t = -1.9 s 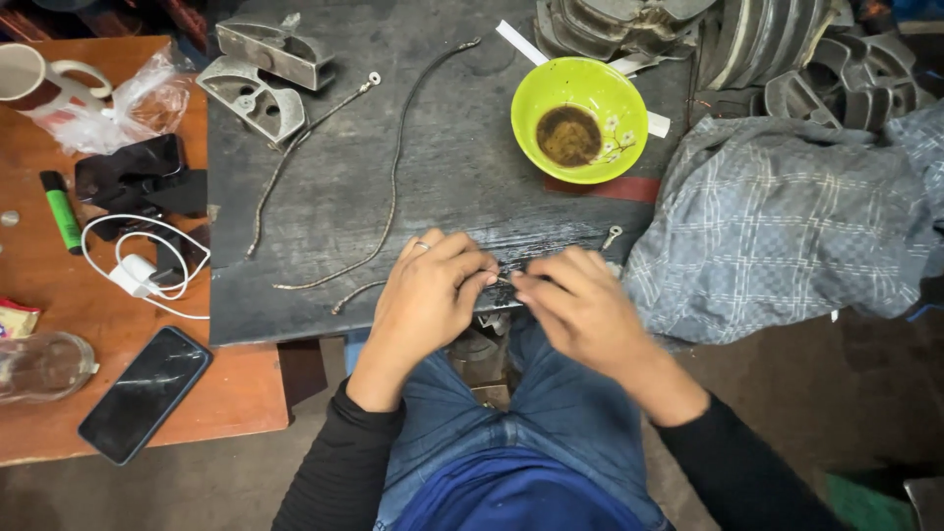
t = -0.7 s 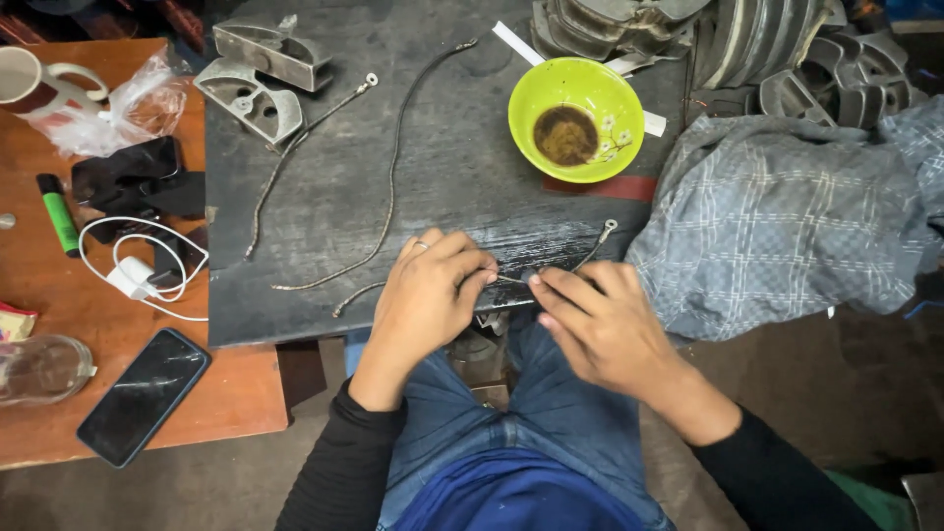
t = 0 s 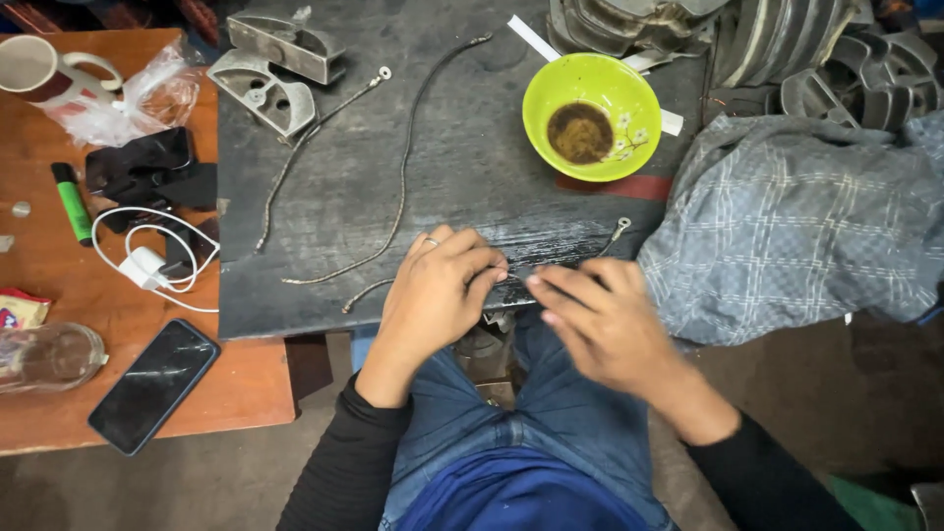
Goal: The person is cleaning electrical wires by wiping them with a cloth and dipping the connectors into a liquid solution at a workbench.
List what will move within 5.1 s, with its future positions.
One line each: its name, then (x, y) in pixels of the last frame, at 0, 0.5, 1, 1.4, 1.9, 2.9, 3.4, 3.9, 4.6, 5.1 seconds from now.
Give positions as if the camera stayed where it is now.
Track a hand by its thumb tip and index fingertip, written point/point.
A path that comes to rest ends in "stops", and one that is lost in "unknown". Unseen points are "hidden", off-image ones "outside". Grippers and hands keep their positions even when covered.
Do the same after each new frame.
braided wire with ring terminal: (510, 276) (511, 275) (511, 273) (511, 271) (507, 265) (551, 304) (600, 349) (617, 367) (580, 327) (599, 352)
small dark grey scouring cloth: (537, 280) (531, 274) (597, 259) (576, 263) (518, 280) (694, 287) hidden hidden (690, 287) (659, 288)
left hand: (499, 275)/(499, 272) (500, 276)/(503, 271) (502, 275)/(506, 269) (503, 275)/(506, 269) (500, 274)/(505, 270) (529, 310)/(528, 302) (568, 356)/(575, 348) (589, 379)/(591, 373) (563, 335)/(575, 347) (594, 350)/(603, 369)
right hand: (547, 314)/(529, 287) (531, 319)/(520, 277) (561, 303)/(601, 238) (536, 329)/(567, 249) (475, 356)/(517, 268) (681, 284)/(678, 259) (700, 327)/(679, 318) (713, 321)/(691, 313) (709, 294)/(677, 267) (662, 297)/(674, 253)

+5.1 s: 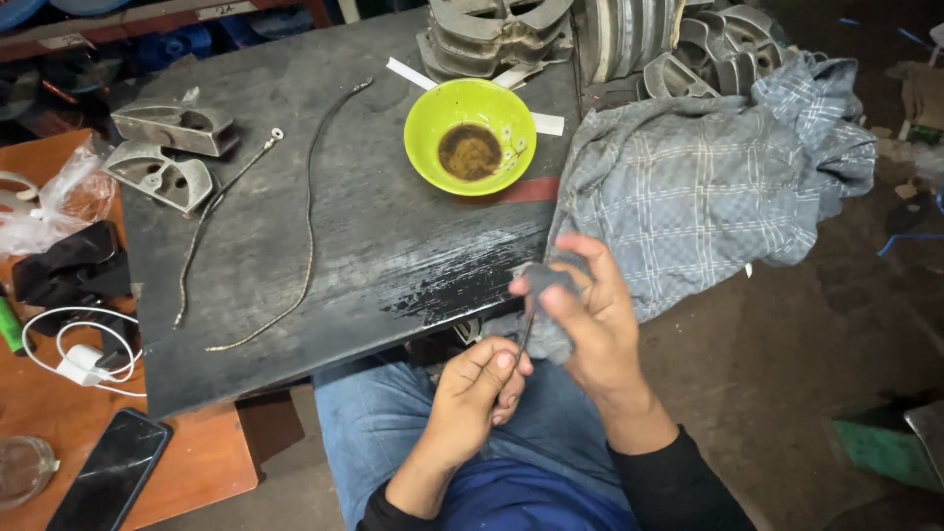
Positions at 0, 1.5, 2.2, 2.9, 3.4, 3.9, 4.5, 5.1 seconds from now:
braided wire with ring terminal: (519, 354) (518, 356) (409, 318) (408, 318) (406, 276) (375, 300) (378, 294) (382, 290)
small dark grey scouring cloth: (547, 283) (531, 299) (558, 159) (477, 147) (491, 137) (455, 177) (415, 282) (421, 274)
left hand: (512, 354)/(527, 370) (509, 359)/(522, 375) (401, 334)/(396, 345) (399, 331)/(392, 348) (404, 287)/(401, 268) (362, 316)/(368, 309) (369, 308)/(375, 302) (366, 307)/(375, 299)
right hand: (547, 292)/(557, 248) (532, 281)/(516, 316) (539, 157)/(546, 145) (480, 150)/(461, 143) (485, 131)/(477, 132) (431, 183)/(419, 172) (406, 274)/(403, 279) (408, 270)/(407, 276)

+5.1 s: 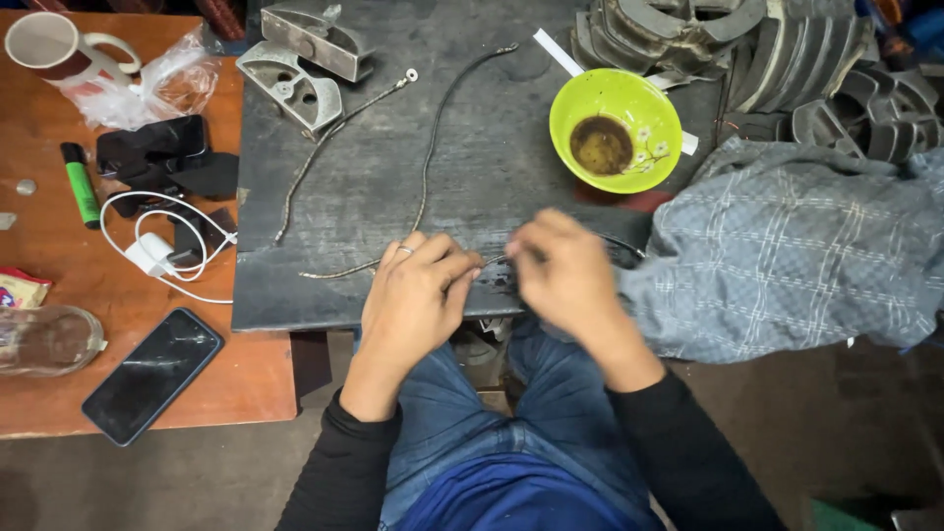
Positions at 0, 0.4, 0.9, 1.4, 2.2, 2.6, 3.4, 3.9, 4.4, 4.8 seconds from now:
small dark grey scouring cloth: (528, 255) (525, 248) (543, 249) (573, 236) (580, 238) (575, 239) (552, 249) (580, 236) (568, 242) (591, 237)
right hand: (515, 248)/(513, 254) (520, 246)/(519, 252) (537, 238)/(540, 247) (568, 226)/(574, 234) (577, 227)/(585, 239) (574, 228)/(581, 239) (554, 243)/(555, 246) (576, 227)/(578, 237) (564, 234)/(569, 246) (584, 229)/(591, 235)

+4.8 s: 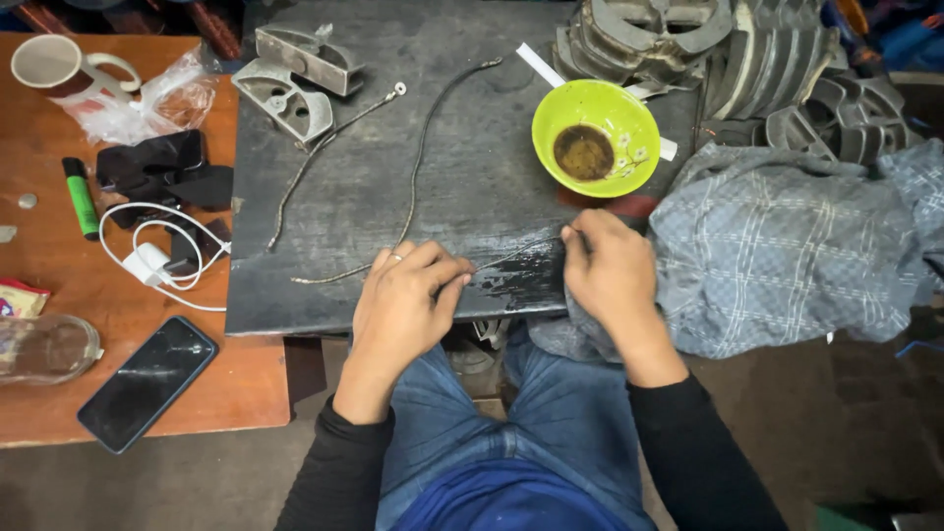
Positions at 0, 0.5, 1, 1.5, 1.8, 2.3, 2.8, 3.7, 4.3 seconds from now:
braided wire with ring terminal: (482, 265) (484, 267) (509, 258) stops
small dark grey scouring cloth: (575, 240) (584, 240) (581, 242) (554, 239) (526, 252) (554, 246) (569, 243) (557, 253) (564, 247)
left hand: (464, 283)/(471, 275) (464, 282)/(469, 275) (491, 283)/(499, 272) (492, 276)/(500, 269) (486, 269)/(501, 261) stops
right hand: (568, 233)/(575, 238) (572, 231)/(577, 233) (575, 238)/(577, 236) (566, 241)/(558, 241) (539, 253)/(524, 247) (564, 246)/(555, 241) (582, 248)/(573, 243) (512, 291)/(554, 235) (568, 268)/(565, 243)

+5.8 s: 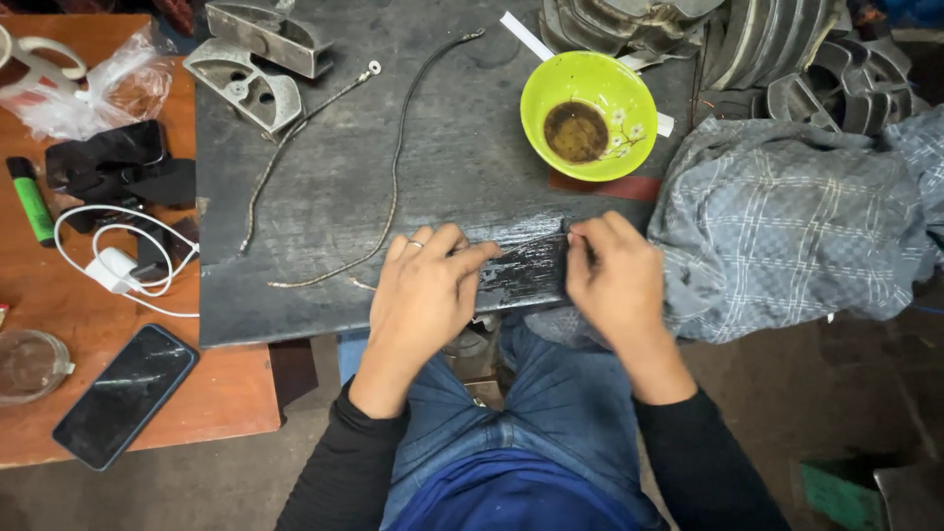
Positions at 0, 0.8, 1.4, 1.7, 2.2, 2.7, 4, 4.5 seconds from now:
small dark grey scouring cloth: (571, 237) (583, 238) (543, 251) (566, 245) (566, 246) (542, 245) (565, 232) (555, 231)
right hand: (577, 240)/(572, 239) (581, 241)/(575, 237) (552, 258)/(538, 259) (578, 253)/(564, 250) (577, 255)/(562, 252) (548, 253)/(539, 259) (568, 235)/(561, 235) (557, 233)/(553, 235)

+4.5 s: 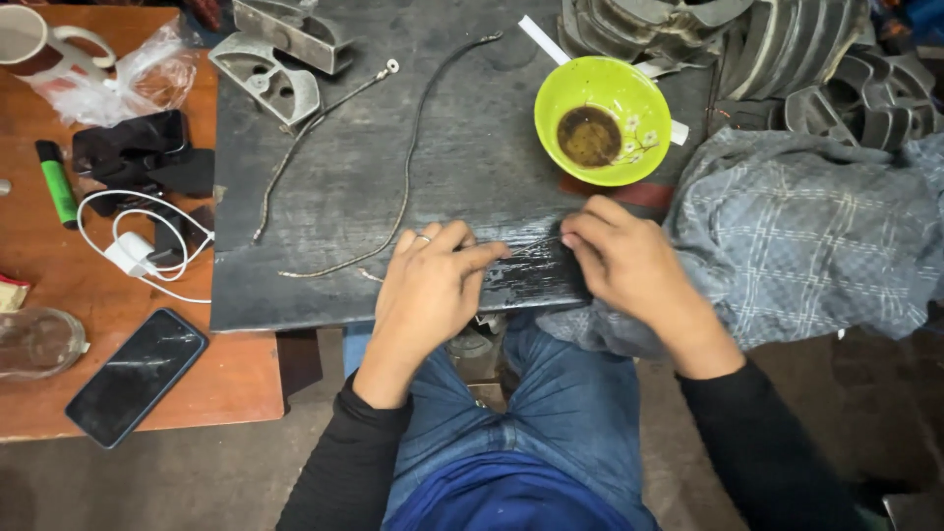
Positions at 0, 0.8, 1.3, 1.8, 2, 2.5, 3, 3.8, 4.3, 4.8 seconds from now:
small dark grey scouring cloth: (566, 235) (569, 234) (573, 237) (572, 237) (569, 240) (569, 243) (554, 245) (547, 240) (532, 246) (521, 248)
right hand: (568, 237)/(564, 239) (575, 242)/(568, 242) (578, 243)/(573, 245) (575, 246)/(569, 244) (571, 250)/(565, 249) (568, 251)/(564, 251) (556, 254)/(554, 258) (549, 252)/(553, 258) (540, 259)/(535, 264) (528, 263)/(523, 265)

